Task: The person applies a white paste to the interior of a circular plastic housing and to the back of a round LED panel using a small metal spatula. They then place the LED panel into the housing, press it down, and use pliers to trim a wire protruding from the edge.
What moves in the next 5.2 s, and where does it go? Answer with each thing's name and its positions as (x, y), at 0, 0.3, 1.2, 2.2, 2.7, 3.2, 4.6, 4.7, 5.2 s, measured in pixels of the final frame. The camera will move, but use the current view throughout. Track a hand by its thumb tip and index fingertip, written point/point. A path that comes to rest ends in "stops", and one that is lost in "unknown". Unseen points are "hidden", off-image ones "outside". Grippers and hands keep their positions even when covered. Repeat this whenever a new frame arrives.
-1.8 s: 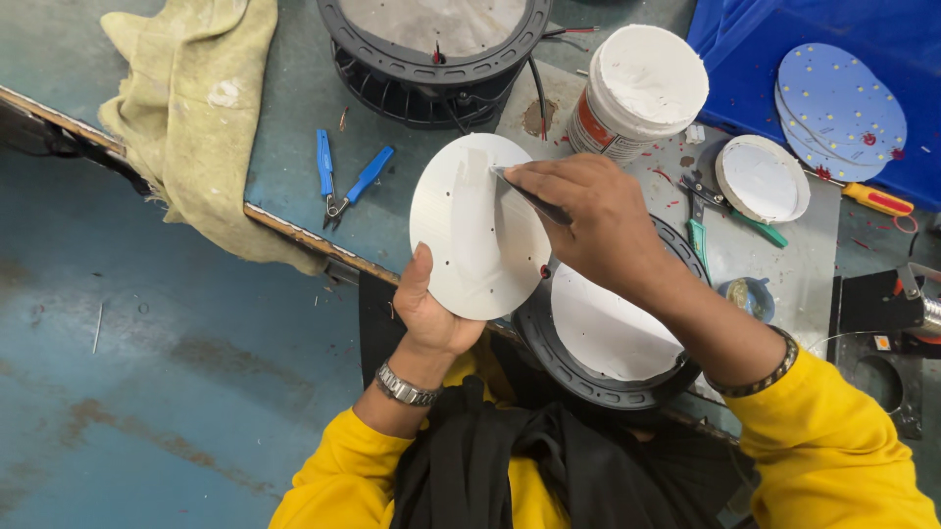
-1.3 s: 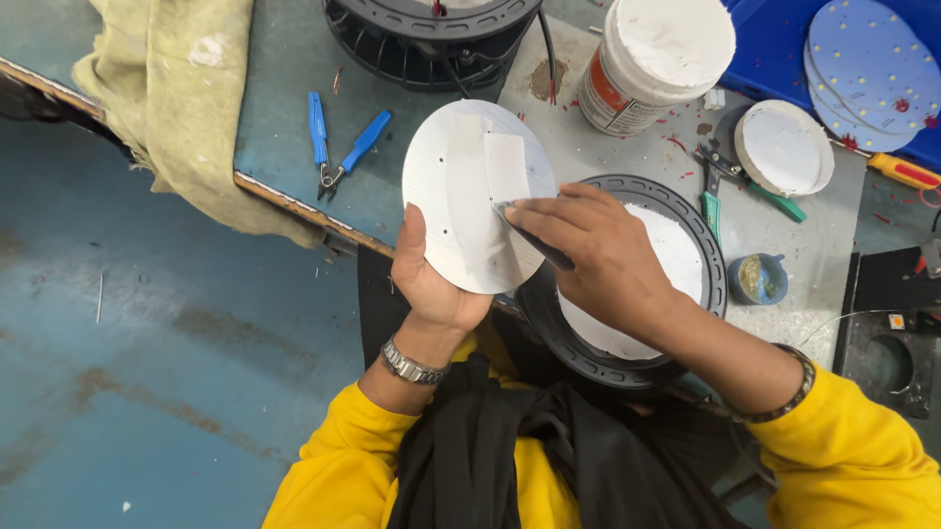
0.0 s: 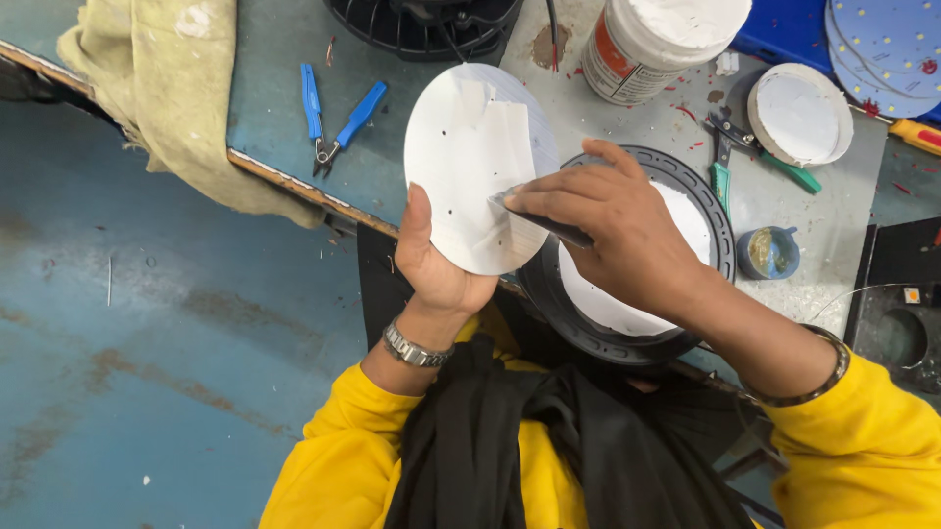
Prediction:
round white LED panel: (481, 169) (470, 170) (488, 180) (485, 200) (484, 208) (484, 214) (449, 192) stops
small flat metal spatula: (544, 220) (548, 274) (517, 196) (573, 246) (557, 305) (572, 305) (540, 218) (544, 226) (514, 207)
left hand: (408, 190)/(468, 140) (389, 171)/(443, 119) (436, 211)/(495, 185) (418, 210)/(424, 124) (419, 195)/(423, 120) (420, 211)/(421, 141) (361, 192)/(403, 136) stops
right hand: (560, 229)/(513, 202) (580, 286)/(523, 251) (521, 211)/(487, 181) (574, 249)/(542, 226) (566, 313)/(531, 284) (585, 315)/(549, 291) (563, 222)/(528, 203) (578, 232)/(531, 210) (544, 204)/(493, 192)

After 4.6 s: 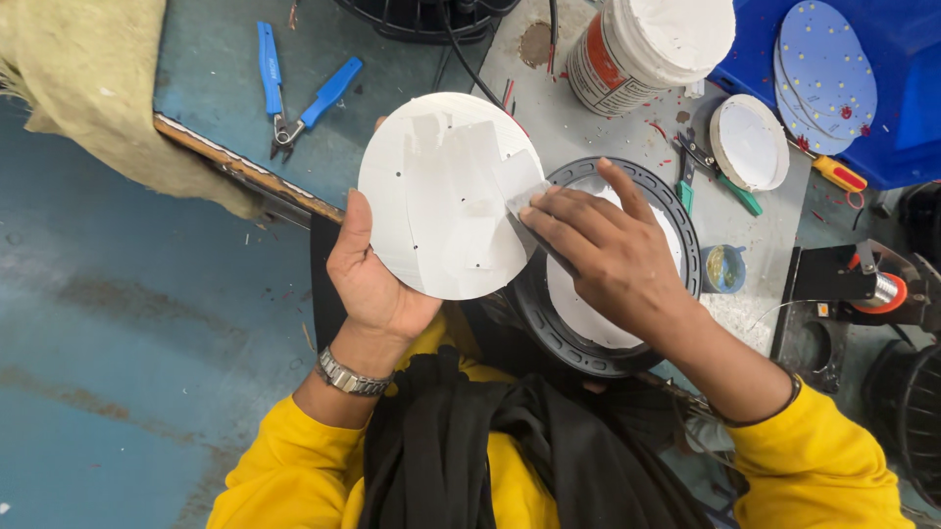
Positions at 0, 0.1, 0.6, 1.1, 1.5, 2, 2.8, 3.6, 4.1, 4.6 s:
round white LED panel: (450, 195) (450, 196) (454, 195) (460, 196) (461, 198) (477, 201) (484, 190) stops
small flat metal spatula: (541, 229) (543, 237) (519, 216) (555, 263) (560, 311) (561, 153) (560, 135) (577, 135) (551, 139) (573, 172)
left hand: (352, 189)/(398, 126) (352, 188)/(398, 125) (355, 189)/(401, 123) (361, 187)/(410, 129) (361, 190)/(433, 156) (384, 194)/(430, 125) (388, 177)/(440, 124) stops
right hand: (563, 235)/(531, 213) (577, 245)/(533, 220) (549, 216)/(499, 199) (587, 267)/(541, 249) (598, 306)/(556, 287) (593, 163)/(549, 157) (583, 154)/(551, 148) (607, 157)/(565, 148) (589, 153)/(546, 149) (605, 191)/(561, 183)

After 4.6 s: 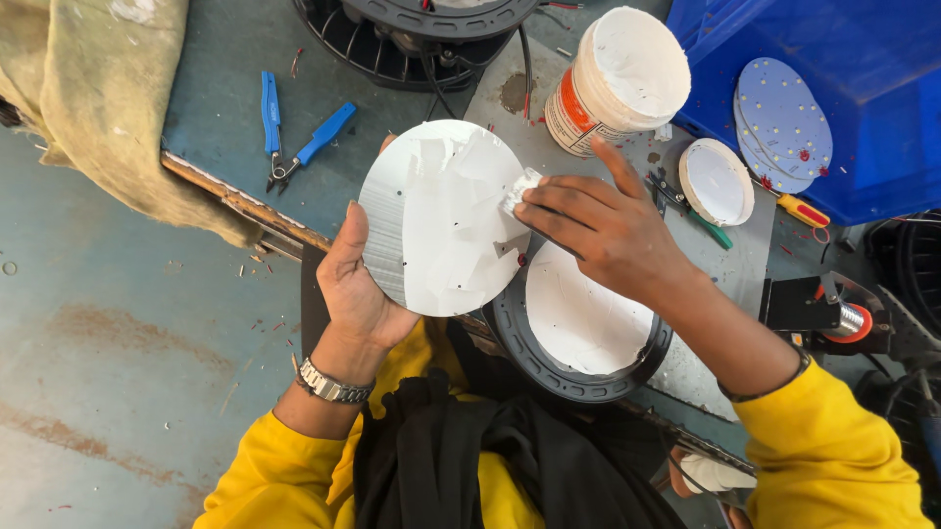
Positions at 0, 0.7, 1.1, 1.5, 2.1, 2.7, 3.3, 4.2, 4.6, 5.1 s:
round white LED panel: (444, 217) (430, 222) (390, 228) (448, 253) (460, 273) (462, 284) (468, 300) (471, 306) (473, 305) (509, 306)
small flat metal spatula: (532, 200) (536, 238) (510, 245) (600, 298) (449, 340) (465, 449) (485, 386) (522, 422) (509, 454) (737, 421)
left hand: (350, 205)/(401, 157) (335, 216)/(377, 174) (332, 187)/(382, 164) (333, 217)/(432, 201) (388, 232)/(474, 234) (395, 251)/(468, 238) (396, 278)/(475, 269) (395, 296)/(471, 261) (403, 300)/(471, 262) (489, 321)/(484, 206)
right hand: (563, 219)/(521, 210) (554, 280)/(518, 257) (536, 265)/(502, 237) (593, 295)/(573, 276) (449, 338)/(425, 315) (480, 451)/(452, 421) (492, 399)/(474, 368) (531, 427)/(519, 394) (518, 456)/(507, 420) (725, 427)/(731, 401)

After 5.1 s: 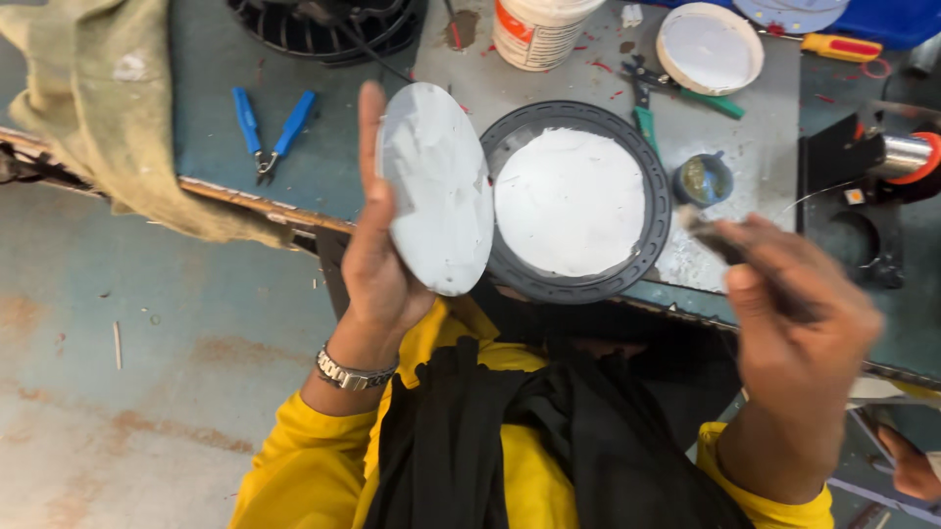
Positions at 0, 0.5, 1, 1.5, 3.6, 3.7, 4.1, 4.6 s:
round white LED panel: (435, 188) (591, 165) (591, 187) (600, 181) (603, 146) (605, 152) (606, 159) (600, 163)
small flat metal spatula: (738, 257) (903, 242) (893, 214) (894, 206) hidden hidden (697, 140) (697, 146)
left hand: (398, 197)/(388, 98) (701, 159)/(710, 60) (686, 202)/(713, 119) (706, 193)/(704, 113) (577, 212)/(578, 163) (578, 211)/(579, 162) (586, 217)/(585, 166) (583, 231)/(580, 177)
right hand: (726, 269)/(726, 238) (888, 248)/(894, 223) (885, 224)/(890, 196) (896, 215)/(891, 182) unknown

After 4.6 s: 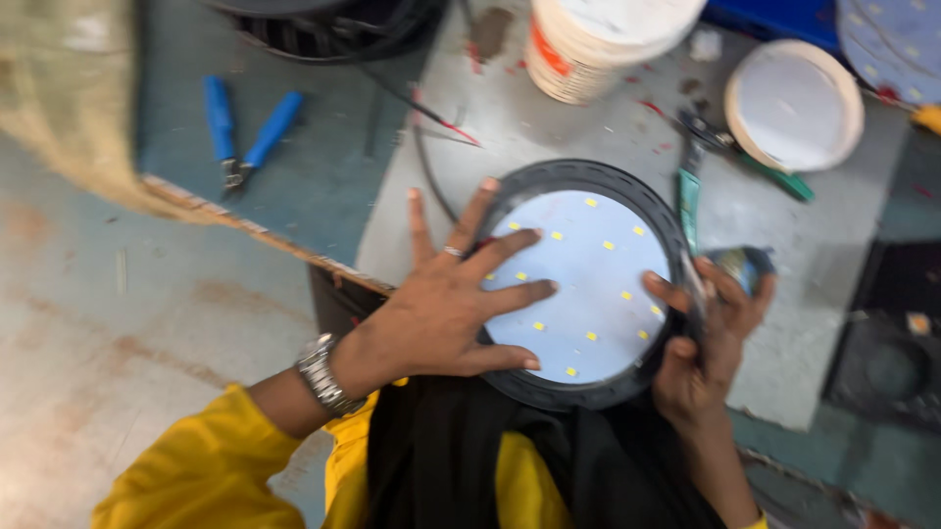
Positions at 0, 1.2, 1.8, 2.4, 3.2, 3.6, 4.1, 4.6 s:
small flat metal spatula: (694, 301) (683, 321) (673, 326) (669, 327) (668, 325) (671, 324) (669, 335) (670, 333)
left hand: (534, 368)/(548, 293) (537, 374)/(540, 304) (533, 377)/(538, 300) (530, 381)/(539, 304) (532, 380)/(538, 302) (530, 378)/(534, 305) (527, 388)/(533, 310) (529, 389)/(535, 310)
right hand: (674, 338)/(707, 274) (668, 354)/(689, 292) (659, 353)/(680, 293) (655, 351)/(676, 291) (656, 351)/(672, 291) (657, 354)/(677, 293) stops

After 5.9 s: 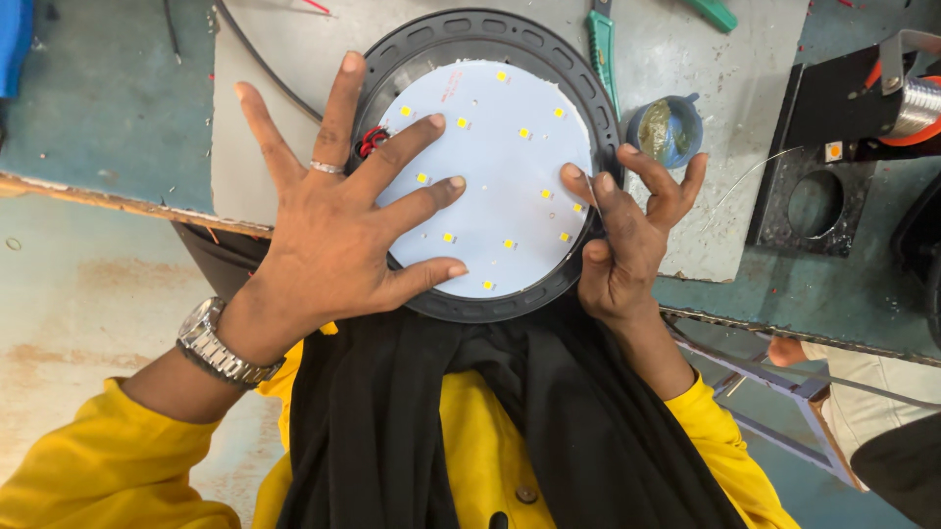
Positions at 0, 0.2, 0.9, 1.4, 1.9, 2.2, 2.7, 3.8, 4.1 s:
small flat metal spatula: (594, 203) (596, 202) (598, 180) (582, 167) (577, 170) (586, 173) (591, 174) (591, 172) (599, 175)
left hand: (460, 271)/(447, 197) (454, 256)/(450, 198) (458, 285)/(449, 209) (461, 289)/(446, 211) (461, 297)/(447, 214) (460, 300)/(448, 214) (463, 298)/(447, 208) stops
right hand: (591, 236)/(600, 166) (590, 237)/(602, 167) (590, 201)/(594, 128) (578, 181)/(576, 115) (572, 183)/(568, 119) (575, 189)/(573, 125) (584, 198)/(587, 124) (584, 197)/(586, 128) (596, 193)/(600, 123)

